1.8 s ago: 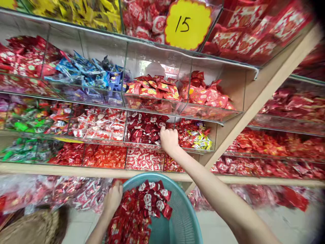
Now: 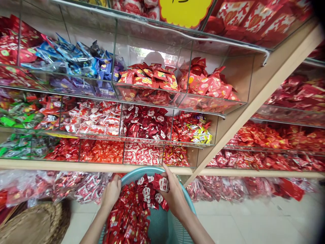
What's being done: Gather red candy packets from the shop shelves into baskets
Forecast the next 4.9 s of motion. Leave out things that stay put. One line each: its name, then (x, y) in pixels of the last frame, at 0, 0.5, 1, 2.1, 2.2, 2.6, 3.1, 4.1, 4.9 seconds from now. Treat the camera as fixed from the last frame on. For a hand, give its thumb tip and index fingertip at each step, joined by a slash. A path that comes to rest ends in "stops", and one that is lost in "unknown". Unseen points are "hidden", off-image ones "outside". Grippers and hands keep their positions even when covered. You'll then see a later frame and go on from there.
dark red candy packet: (165, 205) (165, 205) (165, 205) (165, 205) (165, 205) (165, 220) (165, 222) hidden hidden
right hand: (163, 190)/(163, 165) (166, 201)/(160, 187) (158, 196)/(154, 182) (161, 204)/(156, 181) (161, 206)/(157, 181) (168, 216)/(170, 216) (168, 216)/(168, 216) unknown

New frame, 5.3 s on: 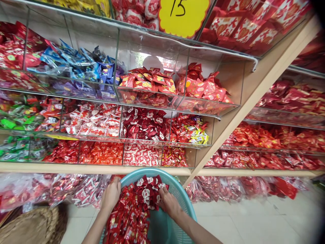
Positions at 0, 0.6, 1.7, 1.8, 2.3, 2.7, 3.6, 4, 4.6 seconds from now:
teal plastic basket: (148, 213) (149, 212) (151, 205) (151, 206) (151, 205) (150, 212) (151, 212) (151, 211) (151, 205)
dark red candy packet with white label: hidden hidden hidden hidden (143, 125) (155, 163) (157, 195) (157, 195) hidden
right hand: (161, 203)/(159, 193) (160, 204)/(158, 199) (140, 139)/(135, 137) (137, 139)/(133, 137) (139, 125)/(141, 128) (162, 158)/(163, 161) (162, 200)/(164, 202) (159, 202)/(159, 203) (152, 129)/(149, 128)

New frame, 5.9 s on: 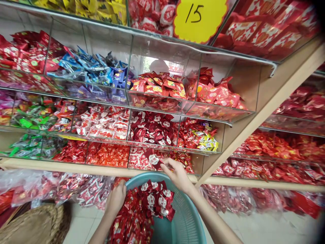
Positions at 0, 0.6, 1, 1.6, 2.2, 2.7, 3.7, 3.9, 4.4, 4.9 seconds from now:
teal plastic basket: (155, 215) (154, 220) (155, 220) (154, 215) (156, 211) (155, 211) (155, 220) (155, 221) (155, 220) (156, 213)
dark red candy packet with white label: (153, 159) (161, 195) (156, 197) hidden hidden hidden hidden hidden hidden hidden
dark red candy packet with white label: hidden hidden hidden hidden (137, 127) (144, 124) (163, 159) (170, 171) (173, 178) (174, 180)
right hand: (163, 166)/(162, 169) (166, 190)/(167, 196) (156, 190)/(160, 193) (157, 182)/(157, 183) (135, 122)/(136, 128) (147, 131)/(146, 137) (168, 166)/(166, 172) (176, 177)/(175, 181) (179, 182)/(178, 186) (181, 176)/(181, 179)

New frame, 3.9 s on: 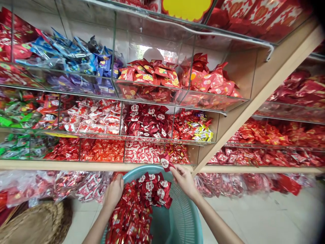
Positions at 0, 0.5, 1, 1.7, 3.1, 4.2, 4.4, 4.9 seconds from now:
teal plastic basket: (152, 211) (153, 209) (153, 203) (154, 204) (154, 208) (152, 209) (152, 211) (152, 212)
dark red candy packet with white label: (166, 163) (168, 170) (170, 172) (175, 170) (168, 179) (158, 183) (160, 177) (174, 179)
right hand: (171, 168)/(170, 172) (174, 173)/(174, 176) (176, 167)/(176, 170) (178, 167)/(177, 167) (168, 188)/(169, 179) (162, 195)/(158, 179) (165, 185)/(161, 174) (179, 181)/(176, 176)

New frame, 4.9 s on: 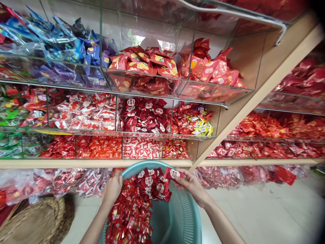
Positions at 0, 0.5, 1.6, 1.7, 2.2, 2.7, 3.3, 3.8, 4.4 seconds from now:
teal plastic basket: (151, 207) (151, 200) (147, 188) (147, 187) (148, 189) (150, 190) (151, 195) (152, 199) (150, 205)
dark red candy packet with white label: (173, 174) (164, 178) (96, 182) (96, 181) (101, 183) (102, 184) (129, 151) (129, 152) hidden
dark red candy packet with white label: hidden hidden hidden hidden hidden (146, 110) (144, 130) (160, 164) hidden
left hand: (120, 175)/(121, 176) (118, 173)/(120, 170) (95, 178)/(97, 174) (97, 178)/(98, 175) (101, 181)/(103, 177) (101, 180)/(99, 178) (128, 149)/(130, 150) (128, 156)/(131, 148) (121, 174)/(124, 168)
right hand: (177, 177)/(175, 171) (168, 184)/(166, 175) (134, 108)/(138, 113) (132, 106)/(137, 113) (133, 108)/(135, 109) (145, 106)/(146, 106) (152, 123)/(151, 125) (160, 155)/(159, 158) unknown

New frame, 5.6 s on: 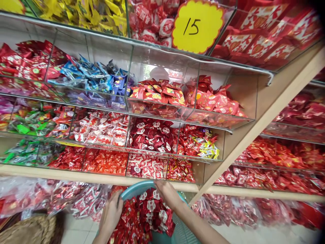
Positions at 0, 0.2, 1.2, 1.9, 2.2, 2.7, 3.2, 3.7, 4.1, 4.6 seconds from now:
teal plastic basket: (152, 220) (154, 219) (154, 225) (155, 232) (155, 232) (155, 232) (154, 233) (154, 233) (152, 228) (151, 222)
dark red candy packet with white label: hidden hidden (144, 129) (169, 205) (171, 208) (169, 208) (168, 209) (167, 210) hidden hidden
right hand: (155, 186)/(153, 186) (149, 174)/(155, 183) (151, 126)/(154, 130) (177, 209)/(179, 212) (177, 213)/(177, 216) (174, 213)/(175, 215) (172, 213)/(173, 216) (172, 218)/(173, 219) (173, 220)/(175, 222) (170, 159)/(167, 158)

